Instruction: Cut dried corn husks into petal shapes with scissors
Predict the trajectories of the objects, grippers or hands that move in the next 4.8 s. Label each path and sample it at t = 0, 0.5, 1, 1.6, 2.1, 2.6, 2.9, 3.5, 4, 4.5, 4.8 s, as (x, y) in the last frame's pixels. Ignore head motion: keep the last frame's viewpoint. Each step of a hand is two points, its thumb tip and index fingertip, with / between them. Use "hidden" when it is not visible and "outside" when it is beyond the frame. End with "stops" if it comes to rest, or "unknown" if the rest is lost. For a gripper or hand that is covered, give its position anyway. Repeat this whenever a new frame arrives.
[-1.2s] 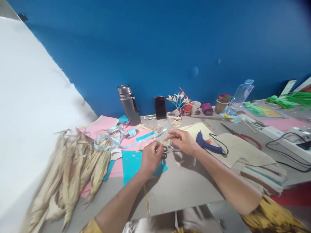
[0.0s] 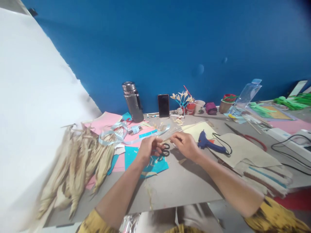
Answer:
black-handled scissors: (163, 150) (163, 150) (163, 150) (163, 150) (159, 142) (156, 134) (157, 135) (157, 135) (157, 134) (158, 137) (156, 141)
small corn husk piece: (166, 139) (168, 137) (169, 138) (149, 126) (145, 119) (151, 126) (152, 126) (152, 126) (151, 129) (148, 130) (147, 131)
left hand: (160, 139)/(164, 143) (167, 139)/(165, 143) (169, 141)/(166, 145) (153, 131)/(150, 133) (147, 127)/(144, 129) (154, 130)/(153, 133) (155, 131)/(154, 134) (155, 131)/(152, 134) (153, 133)/(150, 136) (148, 131)/(145, 134) (147, 131)/(143, 135)
right hand: (171, 139)/(170, 143) (170, 141)/(168, 141) (168, 141)/(173, 145) (167, 143)/(166, 145) (163, 145)/(165, 147) (161, 143)/(163, 150) (159, 144)/(163, 151) (158, 145)/(163, 152) (162, 141)/(161, 151) (166, 143)/(166, 153) (164, 148)/(166, 156)

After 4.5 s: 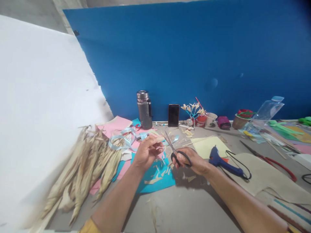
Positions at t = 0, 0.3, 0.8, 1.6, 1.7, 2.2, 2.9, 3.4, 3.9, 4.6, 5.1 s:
black-handled scissors: (174, 151) (171, 155) (170, 157) (169, 158) (169, 158) (173, 151) (174, 145) (184, 134) (185, 135) (185, 132) (184, 131)
small corn husk piece: (158, 139) (157, 141) (157, 142) (155, 141) (155, 141) (159, 142) (158, 137) (170, 147) (172, 153) (169, 147) (172, 149)
left hand: (158, 140)/(155, 143) (158, 141)/(153, 143) (156, 143)/(152, 144) (155, 140)/(152, 141) (155, 139)/(152, 141) (155, 138)/(152, 140) (156, 138)/(152, 139) (168, 145)/(164, 148) (172, 149)/(168, 153) (173, 149)/(167, 154) (170, 147)/(168, 149)
right hand: (177, 156)/(175, 166) (175, 161)/(175, 170) (174, 163)/(177, 172) (172, 165)/(179, 173) (172, 165)/(179, 172) (173, 156)/(173, 165) (172, 152)/(170, 155) (174, 147)/(174, 144) (174, 150)/(176, 148) (174, 150)/(174, 147) (175, 149)/(177, 147)

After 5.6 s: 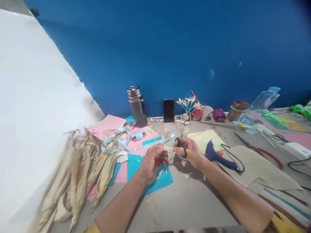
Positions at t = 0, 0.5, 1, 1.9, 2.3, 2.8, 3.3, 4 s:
left hand: (164, 146)/(164, 151) (169, 151)/(166, 153) (166, 147)/(166, 151) (162, 154)/(158, 156) (161, 143)/(163, 148) (165, 145)/(165, 147) (163, 144)/(163, 150) (170, 150)/(167, 153)
right hand: (173, 149)/(176, 145) (176, 146)/(177, 142) (173, 148)/(175, 144) (177, 143)/(178, 141) (176, 144)/(177, 141) (174, 145)/(176, 143) stops

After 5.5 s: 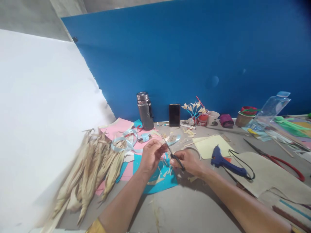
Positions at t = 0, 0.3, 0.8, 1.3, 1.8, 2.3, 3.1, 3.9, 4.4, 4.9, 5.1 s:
black-handled scissors: (172, 155) (172, 154) (173, 150) (174, 150) (175, 145) (182, 142) (183, 142) (170, 155) stops
small corn husk piece: (160, 142) (160, 142) (171, 153) (174, 154) (168, 148) (173, 152) (173, 150) (159, 144) stops
left hand: (163, 143)/(160, 147) (161, 142)/(160, 145) (173, 153)/(172, 156) (174, 154)/(172, 156) (170, 149)/(167, 153) (173, 155)/(169, 157) (174, 151)/(173, 154) (161, 144)/(161, 146) stops
right hand: (169, 163)/(177, 168) (168, 163)/(176, 169) (172, 161)/(171, 161) (172, 160)/(170, 160) (171, 155)/(170, 154) (175, 154)/(175, 148) (175, 150)/(178, 146) (170, 161)/(172, 170) (167, 165)/(173, 171) (167, 164)/(175, 172) (167, 165)/(176, 174)

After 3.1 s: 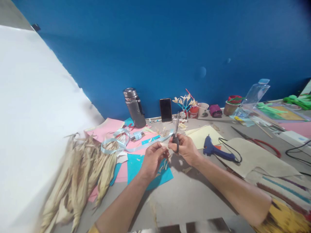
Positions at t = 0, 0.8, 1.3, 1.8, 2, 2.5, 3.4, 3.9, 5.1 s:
black-handled scissors: (175, 137) (162, 151) (162, 153) (162, 152) (162, 153) (162, 155) (174, 141) (165, 145) (163, 151)
small corn husk piece: (165, 146) (151, 142) (150, 141) (150, 141) (150, 142) (150, 143) (167, 150) (158, 143) (153, 144)
left hand: (167, 147)/(166, 150) (152, 142)/(152, 144) (152, 143)/(152, 146) (153, 142)/(152, 146) (152, 142)/(151, 146) (153, 144)/(152, 147) (166, 150)/(164, 153) (159, 142)/(156, 145) (156, 144)/(154, 147)
right hand: (168, 146)/(170, 141) (163, 158)/(166, 165) (160, 161)/(168, 167) (161, 161)/(169, 167) (161, 162)/(170, 169) (162, 163)/(171, 170) (168, 151)/(170, 148) (165, 149)/(165, 159) (162, 156)/(170, 166)

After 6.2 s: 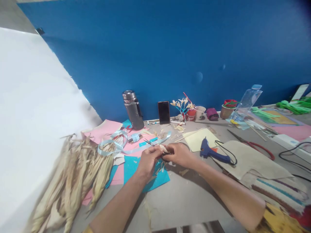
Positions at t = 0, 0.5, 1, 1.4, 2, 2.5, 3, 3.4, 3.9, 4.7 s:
black-handled scissors: (156, 148) (159, 159) (168, 163) stops
small corn husk piece: (163, 149) (139, 142) (162, 146) (164, 153) (165, 152) (166, 148) (166, 150) (166, 153) (166, 151) (165, 151)
left hand: (166, 150)/(166, 150) (145, 138)/(143, 140) (164, 149)/(163, 150) (165, 154)/(161, 159) (163, 153)/(164, 157) (165, 150)/(165, 154) (166, 153)/(165, 157) (167, 154)/(166, 157) (166, 152)/(164, 155) (165, 151)/(163, 154)
right hand: (164, 158)/(167, 159) (168, 160)/(168, 161) (164, 148)/(168, 151) (166, 153)/(170, 155) (169, 151)/(172, 154) (168, 149)/(168, 147) (170, 146)/(169, 147) (169, 149)/(169, 149) (169, 145)/(169, 145) (166, 147)/(170, 145)

